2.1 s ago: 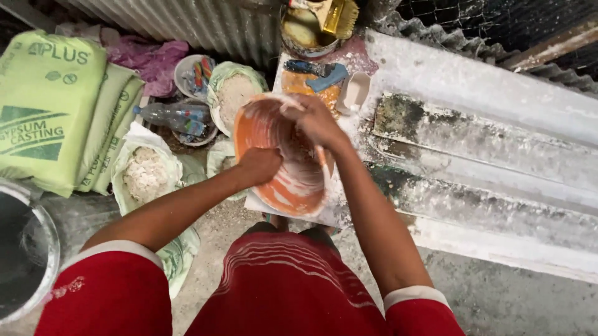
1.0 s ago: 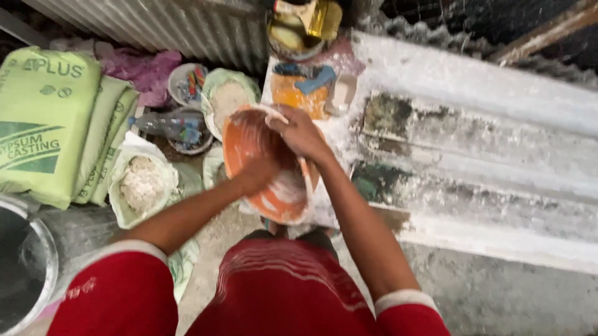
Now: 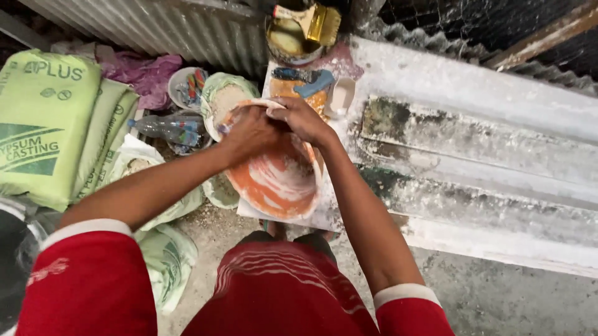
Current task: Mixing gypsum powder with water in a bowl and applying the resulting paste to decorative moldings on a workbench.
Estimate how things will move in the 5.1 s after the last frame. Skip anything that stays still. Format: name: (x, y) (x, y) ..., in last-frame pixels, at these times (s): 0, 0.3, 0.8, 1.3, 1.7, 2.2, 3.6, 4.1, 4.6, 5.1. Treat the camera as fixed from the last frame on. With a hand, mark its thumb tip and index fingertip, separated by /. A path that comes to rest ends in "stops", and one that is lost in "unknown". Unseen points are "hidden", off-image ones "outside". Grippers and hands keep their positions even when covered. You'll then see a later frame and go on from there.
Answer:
orange plastic bowl: (273, 161) (278, 157) (278, 154) (293, 151) (284, 156) (284, 160) (270, 146) (249, 137) (240, 133) (225, 146)
metal scraper with purple and yellow handle: (227, 125) (219, 123) (248, 135) (273, 145) (289, 130) (298, 162) (290, 198) (279, 196) (231, 165) (247, 205)
left hand: (269, 129)/(267, 139) (265, 125)/(262, 132) (273, 122)/(274, 122) (278, 142)/(276, 142) (292, 153)/(294, 147) (304, 180)/(308, 178) (298, 189)/(297, 195) (286, 184)/(285, 184) (244, 177)/(244, 176) (258, 195)/(257, 194)
right hand: (267, 113)/(259, 102) (268, 109)/(259, 100) (279, 100)/(272, 93) (333, 118)/(331, 109) (325, 123)/(323, 113) (322, 122)/(320, 112) (313, 130)/(313, 115) (275, 108)/(276, 94) (258, 92)/(254, 83) (218, 108)/(214, 99)

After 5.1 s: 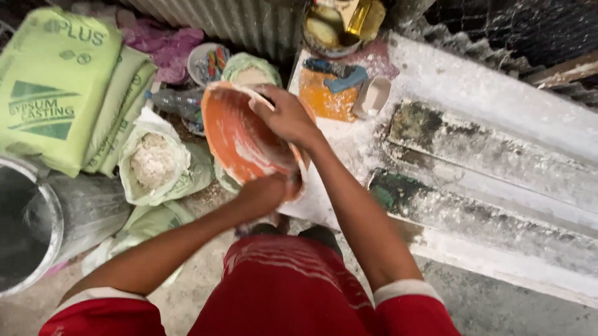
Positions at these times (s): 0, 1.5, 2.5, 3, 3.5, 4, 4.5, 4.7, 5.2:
orange plastic bowl: (256, 141) (253, 145) (251, 140) (254, 147) (256, 150) (261, 147) (258, 156) (256, 152) (264, 147)
metal scraper with purple and yellow handle: (266, 201) hidden hidden (253, 196) (232, 191) (287, 169) (265, 179) (292, 181) (288, 171)
left hand: (279, 192)/(277, 190) (284, 166)/(277, 171) (258, 154)/(255, 160) (265, 180)/(267, 180) (255, 178)/(253, 174) (289, 173)/(286, 169) (290, 163)/(284, 168) (280, 162)/(283, 167) (295, 170)/(298, 169)
right hand: (255, 101)/(251, 90) (260, 102)/(256, 90) (257, 102)/(249, 90) (255, 106)/(249, 95) (270, 108)/(264, 97) (283, 114)/(278, 104) (269, 113)/(264, 101) (267, 114)/(262, 105) (289, 117)/(287, 116)

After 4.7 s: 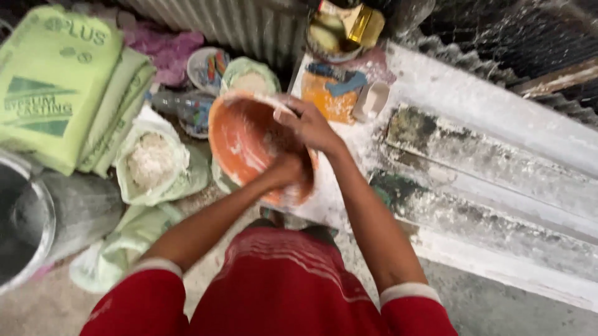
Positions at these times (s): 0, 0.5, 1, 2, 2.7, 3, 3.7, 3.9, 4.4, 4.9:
orange plastic bowl: (263, 149) (269, 146) (287, 155) (305, 139) (298, 133) (306, 135) (306, 144) (304, 145) (317, 148) (358, 144)
metal scraper with purple and yellow handle: (292, 182) (288, 172) (285, 205) (329, 154) (293, 124) (326, 143) (312, 116) (328, 143) (289, 114) hidden
left hand: (280, 164)/(283, 169) (295, 171)/(298, 170) (303, 199)/(303, 194) (337, 158)/(337, 162) (306, 126)/(300, 125) (322, 154)/(315, 148) (324, 161)/(322, 160) (323, 158)/(325, 158) (288, 133)/(289, 129) (270, 175)/(259, 167)
right hand: (274, 113)/(270, 105) (295, 118)/(292, 117) (312, 123)/(310, 112) (363, 129)/(360, 118) (337, 116)/(354, 93) (356, 117)/(354, 106) (358, 125)/(352, 115) (364, 123)/(354, 117) (366, 141)/(356, 131) (407, 152)/(401, 137)

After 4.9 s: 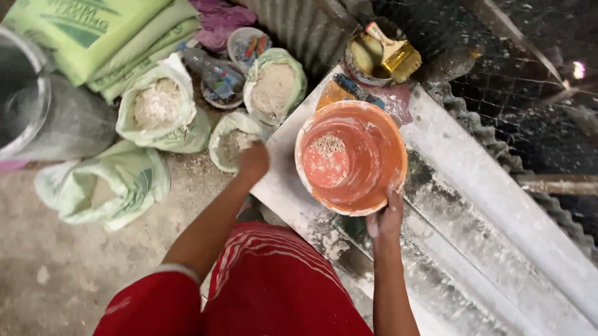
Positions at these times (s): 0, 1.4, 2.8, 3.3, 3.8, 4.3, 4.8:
orange plastic bowl: (350, 158) (343, 164) (292, 154) (284, 154) stops
metal scraper with purple and yellow handle: hidden (205, 173) (252, 113) (255, 130) (252, 137) (271, 162) (277, 165)
left hand: (260, 158)/(253, 147) (211, 188)/(202, 184) (238, 134)/(239, 131) (239, 154)/(236, 156) (237, 151)/(236, 148) (268, 155)/(259, 164) (271, 162)/(265, 164)
right hand: (391, 182)/(392, 168) (385, 171)/(382, 164) (318, 138)/(320, 112) (310, 139)/(306, 114) (305, 136)/(304, 115) (301, 138)/(298, 112) (305, 137)/(301, 110)

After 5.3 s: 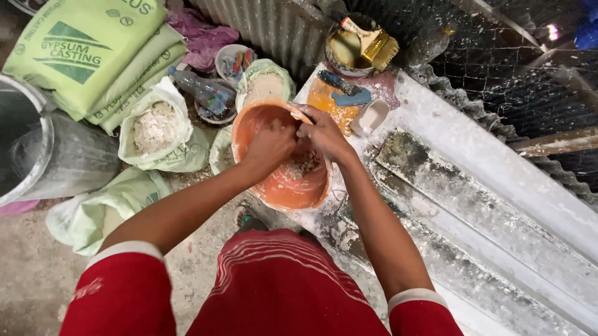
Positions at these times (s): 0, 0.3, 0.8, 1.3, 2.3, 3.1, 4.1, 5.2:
orange plastic bowl: (282, 155) (286, 157) (327, 148) (351, 143) (234, 105) (226, 123) (275, 107) (285, 94)
metal scraper with purple and yellow handle: (279, 160) (283, 156) (290, 151) (272, 147) (289, 159) stops
small white plastic scoop: (371, 118) (371, 118) (371, 118) (371, 118) (371, 118) (371, 118) (371, 118) (267, 101)
left hand: (280, 146)/(280, 146) (282, 159)/(281, 164) (283, 169)/(286, 159) (274, 160)/(268, 153) (161, 119)/(68, 64) (187, 133)/(161, 93) (244, 136)/(231, 118) (249, 110)/(242, 99)
right hand: (301, 134)/(292, 112) (312, 134)/(307, 111) (367, 141)/(369, 126) (389, 154)/(407, 139) (284, 130)/(269, 129) (288, 133)/(284, 144) (335, 124)/(334, 123) (267, 118)/(277, 93)

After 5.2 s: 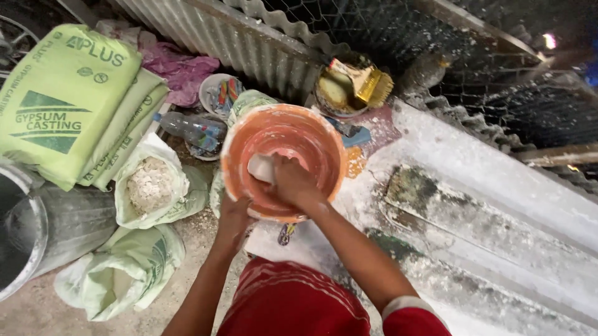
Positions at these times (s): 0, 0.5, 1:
orange plastic bowl: (283, 163) (231, 126) (259, 116)
small white plastic scoop: (264, 168) (232, 131) (261, 115)
left hand: (248, 192)/(237, 174) (224, 149)/(217, 152) (259, 140)/(258, 144)
right hand: (267, 189)/(273, 157) (311, 197)/(304, 181) (308, 199)/(302, 187)

